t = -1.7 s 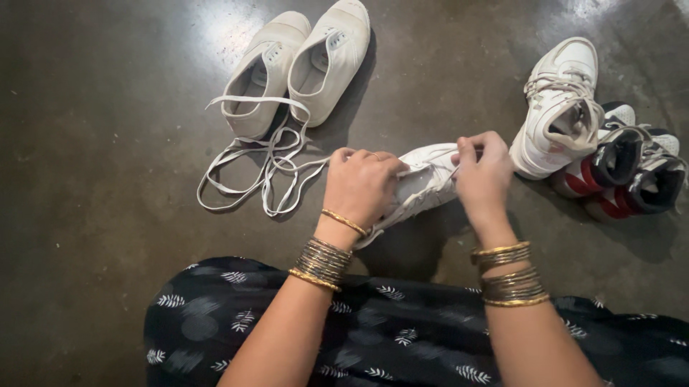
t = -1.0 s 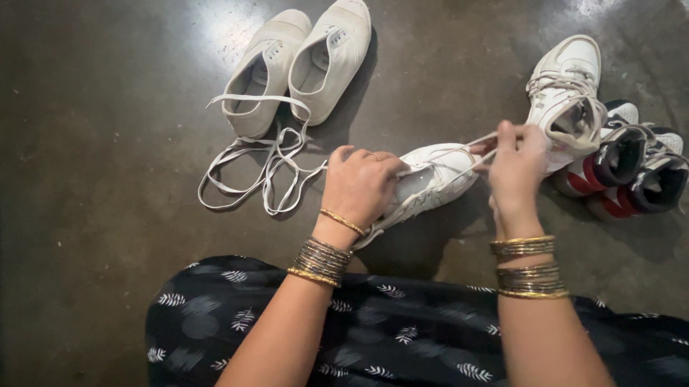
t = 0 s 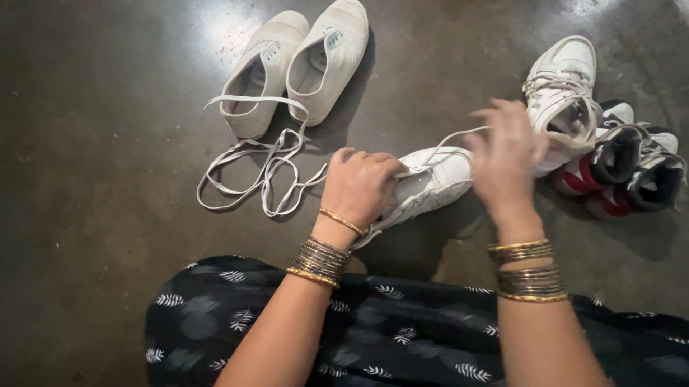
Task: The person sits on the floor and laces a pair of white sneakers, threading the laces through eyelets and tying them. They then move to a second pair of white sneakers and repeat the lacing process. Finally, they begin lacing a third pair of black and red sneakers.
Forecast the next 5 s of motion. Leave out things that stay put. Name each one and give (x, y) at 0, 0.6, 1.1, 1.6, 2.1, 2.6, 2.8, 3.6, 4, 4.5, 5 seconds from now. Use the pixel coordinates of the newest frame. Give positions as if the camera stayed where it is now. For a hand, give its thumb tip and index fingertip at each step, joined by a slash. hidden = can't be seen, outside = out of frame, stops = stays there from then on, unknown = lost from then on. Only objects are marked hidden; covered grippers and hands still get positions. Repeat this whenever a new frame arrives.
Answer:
white leather sneaker: (418, 188) (420, 188) (415, 190) (424, 189) (437, 197) (425, 198) (427, 196) (387, 158) (382, 159) stops
off-white shoelace: (454, 138) (497, 139) (468, 126) (487, 136) (495, 164) (474, 123) (468, 120) (493, 147) (492, 148) (491, 156) (487, 150)
left hand: (392, 175)/(401, 174) (393, 174)/(402, 172) (393, 175)/(401, 171) (395, 174)/(404, 169) (407, 183)/(417, 179) (402, 181)/(414, 177) (403, 181)/(413, 176) (380, 173)/(372, 164) (375, 171)/(367, 167) stops
right hand: (469, 142)/(479, 131) (527, 123)/(534, 128) (431, 158)/(440, 152) (548, 119)/(553, 121) (558, 125)/(576, 116) (441, 161)/(443, 158) (460, 134)/(464, 140) (418, 155)/(425, 153) (613, 114)/(619, 119) (403, 167)/(415, 155) (523, 134)/(535, 137)

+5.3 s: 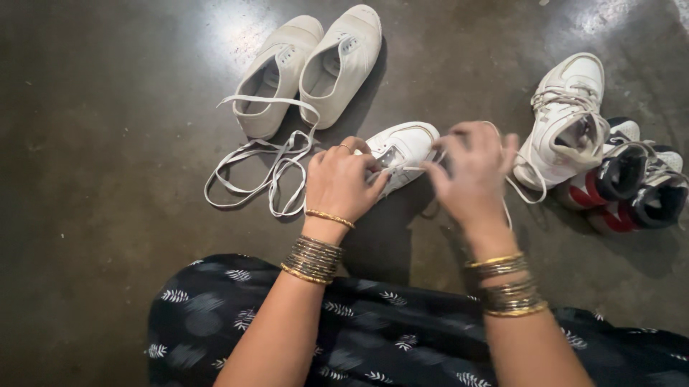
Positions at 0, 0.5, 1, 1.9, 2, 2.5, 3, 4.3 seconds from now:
white leather sneaker: (390, 161) (388, 161) (385, 161) (401, 91) (401, 86) (411, 91) stops
white leather sneaker: (562, 119) (562, 119) (562, 119) (562, 119) (562, 119) (562, 119) (570, 111) (419, 174)
off-white shoelace: (517, 181) (451, 163) (505, 169) (458, 166) (428, 181) (298, 172) stops
off-white shoelace: (564, 100) (564, 100) (564, 100) (564, 100) (564, 100) (564, 100) (564, 100) (419, 168)
left hand: (388, 174)/(375, 172) (386, 173)/(372, 171) (386, 171)/(373, 166) (365, 148)/(349, 96) (359, 145)/(337, 91) (241, 125)/(206, 104) (364, 165)/(373, 133) (411, 182)/(409, 168)
right hand: (430, 167)/(443, 148) (460, 153)/(469, 150) (609, 125)/(609, 125) (447, 186)/(448, 170) (426, 187)/(425, 168) (338, 137)/(357, 92) (512, 142)/(551, 104) (420, 196)/(435, 175)

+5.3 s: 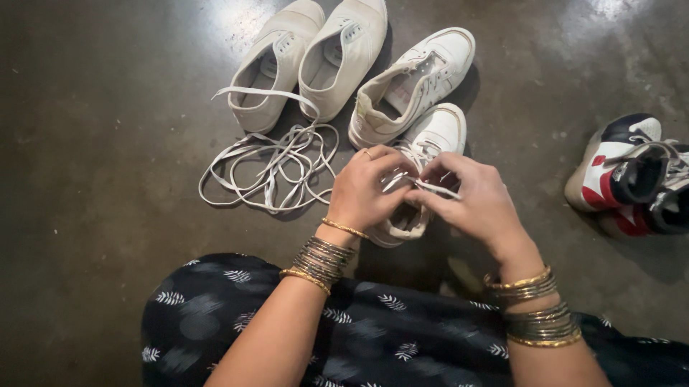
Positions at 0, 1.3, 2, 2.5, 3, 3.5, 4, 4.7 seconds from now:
off-white shoelace: (418, 177) (400, 161) (412, 164) (408, 163) (418, 162) (413, 157) (411, 157) (406, 172)
left hand: (411, 185)/(409, 171) (325, 111)/(333, 149) (312, 104)/(330, 96) (278, 113)/(286, 110) (342, 128)/(343, 120) (395, 178)/(388, 165) (388, 174)/(387, 158) (389, 173)/(388, 152)
right hand: (422, 186)/(430, 176) (435, 180)/(448, 170) (444, 172)/(451, 165) (484, 150)/(479, 152) (503, 148)/(520, 128) (410, 182)/(415, 171) (426, 179)/(425, 167) (420, 211)/(421, 199)

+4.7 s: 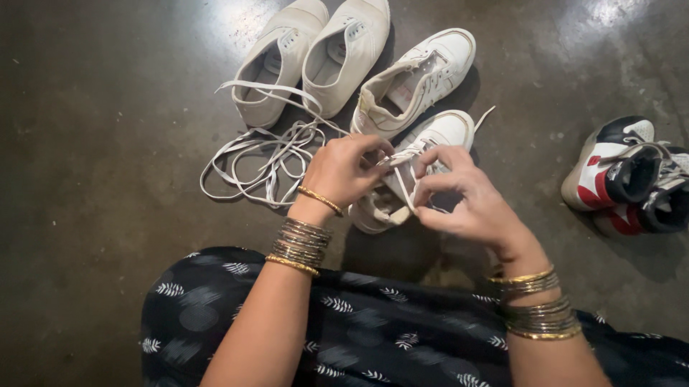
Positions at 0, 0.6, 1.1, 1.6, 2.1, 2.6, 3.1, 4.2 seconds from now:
white leather sneaker: (411, 170) (409, 169) (413, 168) (419, 172) (425, 175) stops
off-white shoelace: (407, 169) (409, 164) (408, 161) (427, 163) (433, 191) (415, 188) (429, 182) (422, 191)
left hand: (390, 171)/(389, 149) (389, 172)/(392, 157) (396, 173)/(399, 149) (393, 171)/(399, 153) (400, 175)/(404, 158) (402, 173)/(406, 154) (399, 172)/(402, 162) (402, 177)/(421, 161)
right hand: (419, 208)/(421, 197) (418, 171)/(420, 166) (405, 176)/(418, 169) (456, 172)/(461, 171) (515, 183)/(503, 198) (409, 182)/(420, 175) (444, 167)/(446, 165) (433, 178)/(434, 170)

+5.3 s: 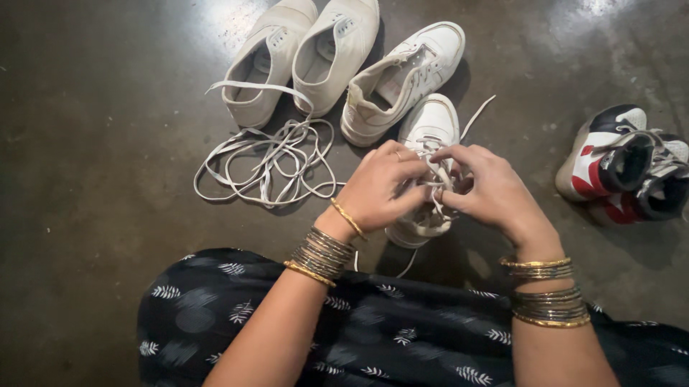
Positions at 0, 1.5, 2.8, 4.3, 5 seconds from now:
off-white shoelace: (433, 174) (406, 158) (411, 171) (424, 170) (424, 169)
left hand: (428, 189)/(429, 176) (325, 125)/(338, 130) (303, 100)/(320, 137) (407, 164)/(397, 155) (417, 180)/(405, 173)
right hand: (440, 196)/(437, 161) (440, 199)/(436, 175) (439, 200)/(445, 152) (436, 189)/(442, 177) (434, 158)/(436, 155)

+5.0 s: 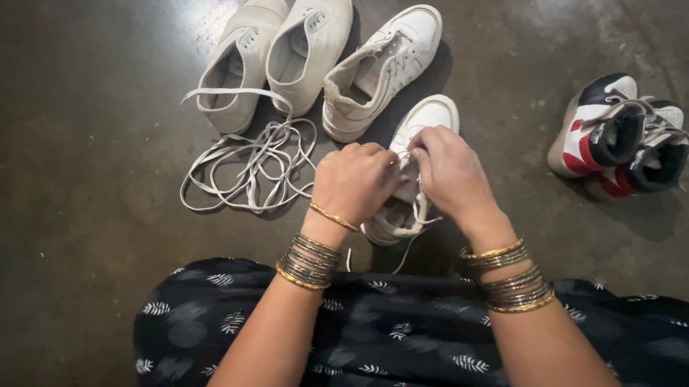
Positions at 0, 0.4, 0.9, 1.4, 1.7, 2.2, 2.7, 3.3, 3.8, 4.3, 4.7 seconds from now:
white leather sneaker: (409, 170) (418, 174) (417, 176) (412, 187) (424, 187) (416, 191) (418, 188) (422, 188) (421, 182) (411, 160) (408, 159)
off-white shoelace: (409, 161) (428, 159) (430, 162) (420, 177) (471, 160) (427, 180) (432, 171) (437, 167) (472, 175) (422, 154) (413, 148)
left hand: (402, 174)/(390, 167) (389, 166)/(400, 159) (384, 169)/(394, 161) (395, 176)/(402, 167) (393, 179)/(399, 171) (395, 180)/(402, 169) (392, 179)/(400, 170) (391, 176)/(410, 168) (390, 168)/(400, 162) (389, 164)/(397, 153) (412, 181)/(403, 159)
right hand: (418, 150)/(419, 146) (440, 143)/(440, 138) (462, 128)/(464, 129) (420, 160)/(423, 154) (525, 114)/(530, 115) (432, 155)/(434, 149) (463, 139)/(464, 112) (474, 124)/(475, 128) (549, 106)/(549, 103) (435, 153)/(443, 148) (414, 156)/(419, 150)

